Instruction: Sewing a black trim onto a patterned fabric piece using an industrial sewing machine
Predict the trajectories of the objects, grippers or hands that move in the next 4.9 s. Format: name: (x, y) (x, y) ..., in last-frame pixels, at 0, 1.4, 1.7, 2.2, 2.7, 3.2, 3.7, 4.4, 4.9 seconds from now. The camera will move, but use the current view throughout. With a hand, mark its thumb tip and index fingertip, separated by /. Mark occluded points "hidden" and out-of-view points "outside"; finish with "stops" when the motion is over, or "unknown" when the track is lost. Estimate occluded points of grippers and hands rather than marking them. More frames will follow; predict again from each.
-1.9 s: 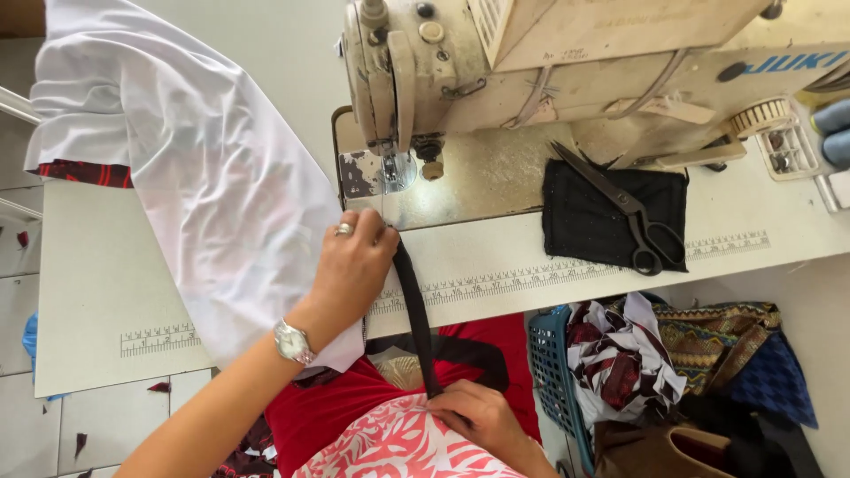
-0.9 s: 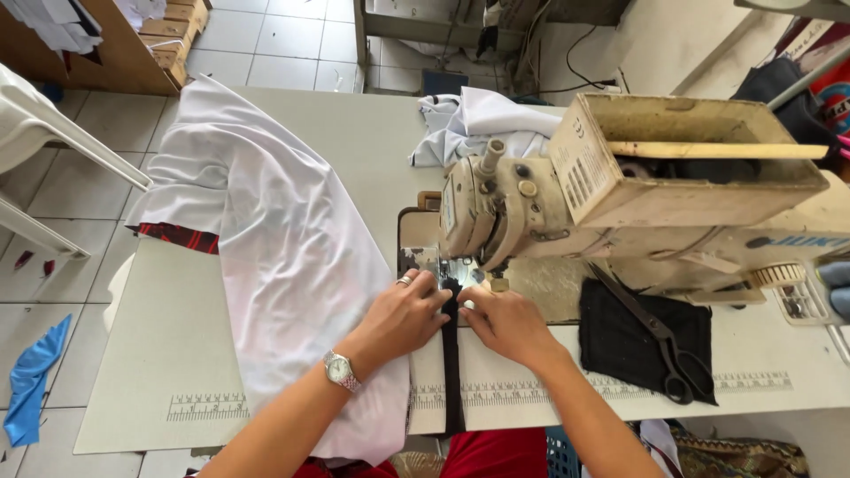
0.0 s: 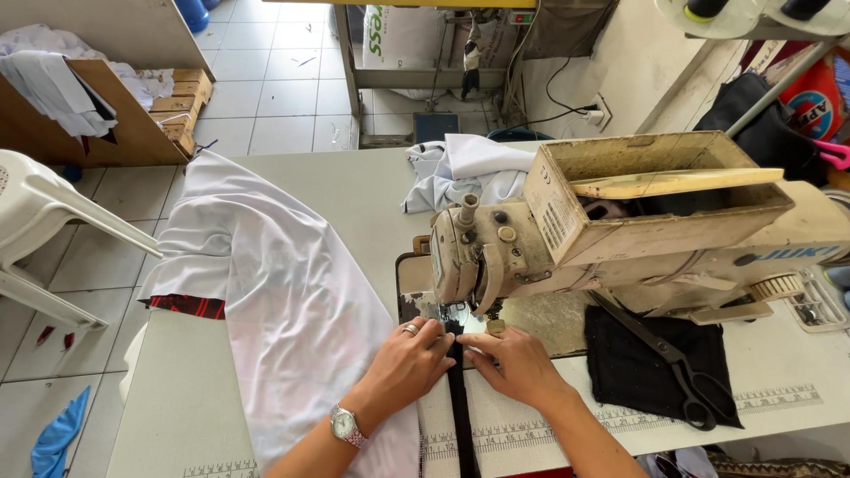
red-black patterned jersey with white inside: (292, 312) (292, 312) (292, 312) (292, 312) (292, 312) (275, 314) (244, 359) (244, 383) (244, 382)
left hand: (455, 360)/(449, 339) (453, 350)/(452, 333) (453, 353)/(446, 334) (456, 351)/(445, 331) (455, 344)/(445, 320) (399, 327)/(383, 324) (155, 386)/(176, 418) outside outside/(262, 465)
right hand: (469, 354)/(457, 340) (476, 334)/(464, 328) (476, 328)/(449, 318) (478, 332)/(448, 318) (474, 333)/(457, 324) (472, 349)/(465, 344) outside outside outside

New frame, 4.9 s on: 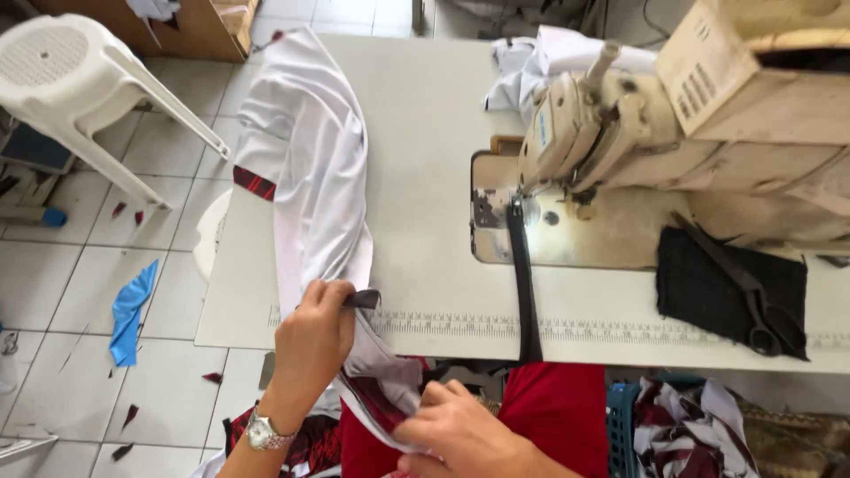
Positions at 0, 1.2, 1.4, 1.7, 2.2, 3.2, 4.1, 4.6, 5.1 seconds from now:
black fabric trim strip: (523, 281) (523, 281) (523, 281) (523, 281) (523, 281) (523, 281) (569, 279) (532, 269) (529, 282)
red-black patterned jersey with white inside: (323, 239) (346, 252) (364, 243) (297, 196) (391, 207) (398, 234) (397, 236) (410, 228) (410, 219)
left hand: (347, 309)/(349, 295) (343, 350)/(375, 359) (394, 287)/(399, 294) (424, 218)/(420, 216) (322, 133)/(355, 141) (452, 257)/(442, 226) (522, 263)/(519, 223) (521, 229)/(522, 235) (512, 224)/(517, 226)
right hand: (398, 463)/(411, 447) (402, 386)/(426, 377) (350, 448)/(360, 433) (420, 408)/(423, 390) (520, 337)/(506, 340) (534, 336)/(522, 317) (610, 288)/(603, 276) (553, 311)/(535, 279) (554, 233)/(531, 224)

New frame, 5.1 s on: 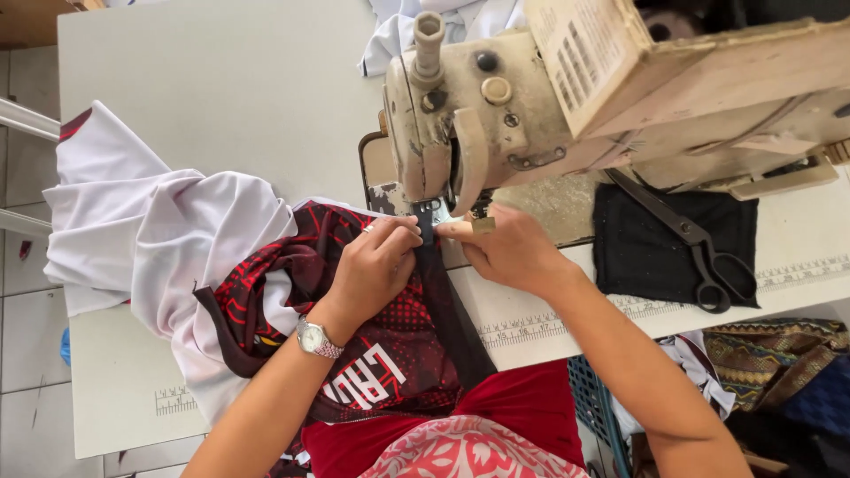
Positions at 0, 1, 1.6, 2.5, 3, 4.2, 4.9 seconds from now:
black fabric trim strip: (445, 303) (452, 302) (455, 309) (496, 415) (496, 415) (496, 415) (466, 334)
red-black patterned jersey with white inside: (272, 279) (271, 278) (269, 289) (261, 383) (261, 383) (261, 383) (263, 303)
left hand: (411, 240)/(416, 243) (435, 261)/(437, 250) (431, 260)/(437, 247) (454, 184)/(468, 167) (445, 194)/(449, 202) (454, 280)/(465, 273) (400, 275)/(416, 253)
right hand: (466, 235)/(437, 230) (466, 235)/(436, 226) (477, 231)/(485, 241) (503, 202)/(493, 196) (502, 206)/(490, 199) (497, 206)/(484, 202) (467, 235)/(457, 232)

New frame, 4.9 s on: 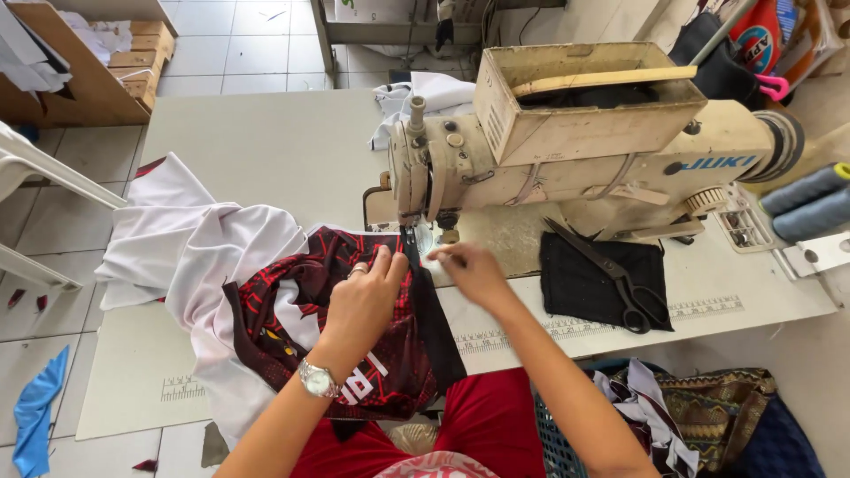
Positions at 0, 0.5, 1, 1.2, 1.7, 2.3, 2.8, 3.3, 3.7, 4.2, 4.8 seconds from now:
large black scissors: (614, 270) (614, 270) (614, 270) (614, 270) (593, 261) (553, 299) (588, 271) stops
left hand: (384, 278)/(397, 261) (399, 283)/(404, 271) (472, 345)/(493, 326) (467, 339)/(478, 311) (457, 313)/(454, 310) (459, 313)/(456, 308) (389, 252)/(386, 250) (395, 246)/(393, 244) stops
right hand: (438, 260)/(430, 259) (436, 239)/(461, 242) (435, 325)/(417, 316) (453, 319)/(432, 320) (565, 274)/(577, 245) (503, 302)/(514, 301) (540, 258)/(534, 247) (473, 275)/(469, 270) (437, 259)/(444, 249) (464, 237)/(458, 232) (439, 239)/(450, 230)

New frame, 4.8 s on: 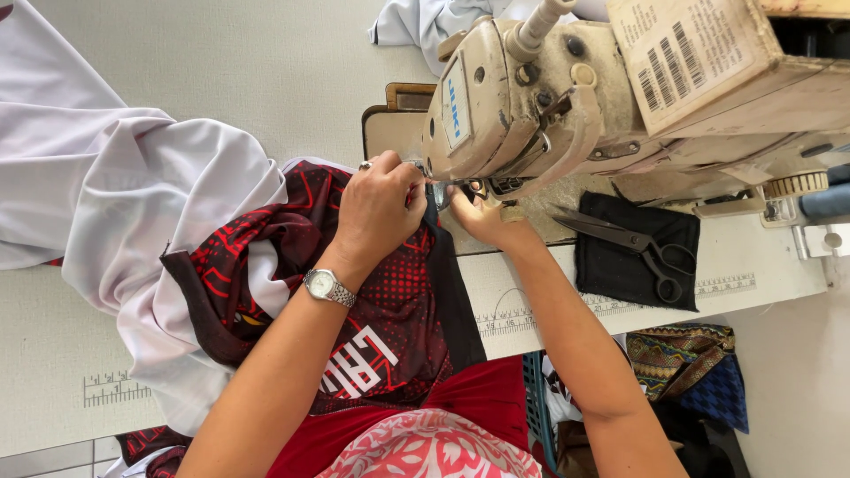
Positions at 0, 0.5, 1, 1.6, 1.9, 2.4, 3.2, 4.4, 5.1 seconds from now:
left hand: (415, 187)/(413, 190) (417, 188)/(414, 190) (416, 187)/(415, 189) (416, 187)/(415, 189) (415, 187)/(415, 189) (417, 188)/(414, 191) (448, 240)/(438, 237) (424, 218)/(426, 203) (421, 222)/(423, 199)
right hand: (456, 176)/(465, 163) (459, 176)/(467, 161) (460, 181)/(464, 167) (433, 189)/(450, 172) (439, 174)/(454, 165) (434, 197)/(447, 197) (448, 246)/(449, 218) (450, 239)/(431, 226) (456, 240)/(436, 233)

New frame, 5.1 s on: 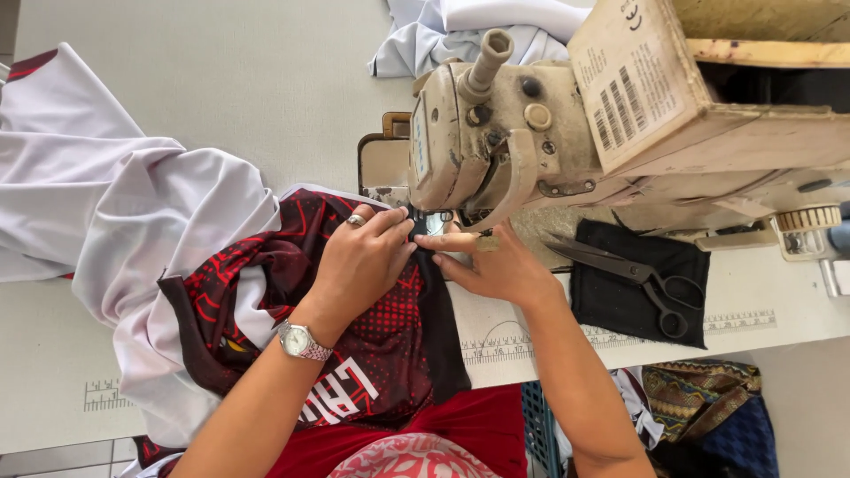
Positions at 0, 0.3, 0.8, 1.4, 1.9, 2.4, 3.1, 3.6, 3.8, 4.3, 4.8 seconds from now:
black fabric trim strip: (438, 312) (437, 309) (433, 309) (447, 332) (440, 330) (431, 319) (429, 295) (427, 279) (428, 273) (426, 274) (427, 263)
red-black patterned jersey with white inside: (232, 272) (234, 271) (221, 284) (238, 302) (245, 304) (238, 286) (242, 280) (228, 275) (228, 273) (228, 275) (229, 264)
large black scissors: (639, 272) (639, 272) (639, 272) (639, 272) (639, 272) (639, 272) (639, 272) (639, 272) (623, 265) (632, 263) (594, 327)
left hand: (411, 244)/(413, 222) (411, 238)/(412, 211) (376, 201)/(371, 154) (428, 297)/(439, 283) (435, 307)/(433, 303) (429, 338)/(435, 315) (413, 272)/(421, 253) (399, 183)/(404, 166) (411, 177)/(412, 133) (367, 193)/(362, 201) (403, 173)/(389, 119)
right hand: (446, 262)/(426, 255) (447, 262)/(426, 251) (437, 319)/(447, 276) (453, 432)/(446, 409) (469, 364)/(465, 325) (453, 366)/(448, 348) (446, 298)/(440, 281) (560, 296)/(560, 262) (614, 286)/(630, 251) (620, 276)/(617, 260) (567, 341)/(562, 321)

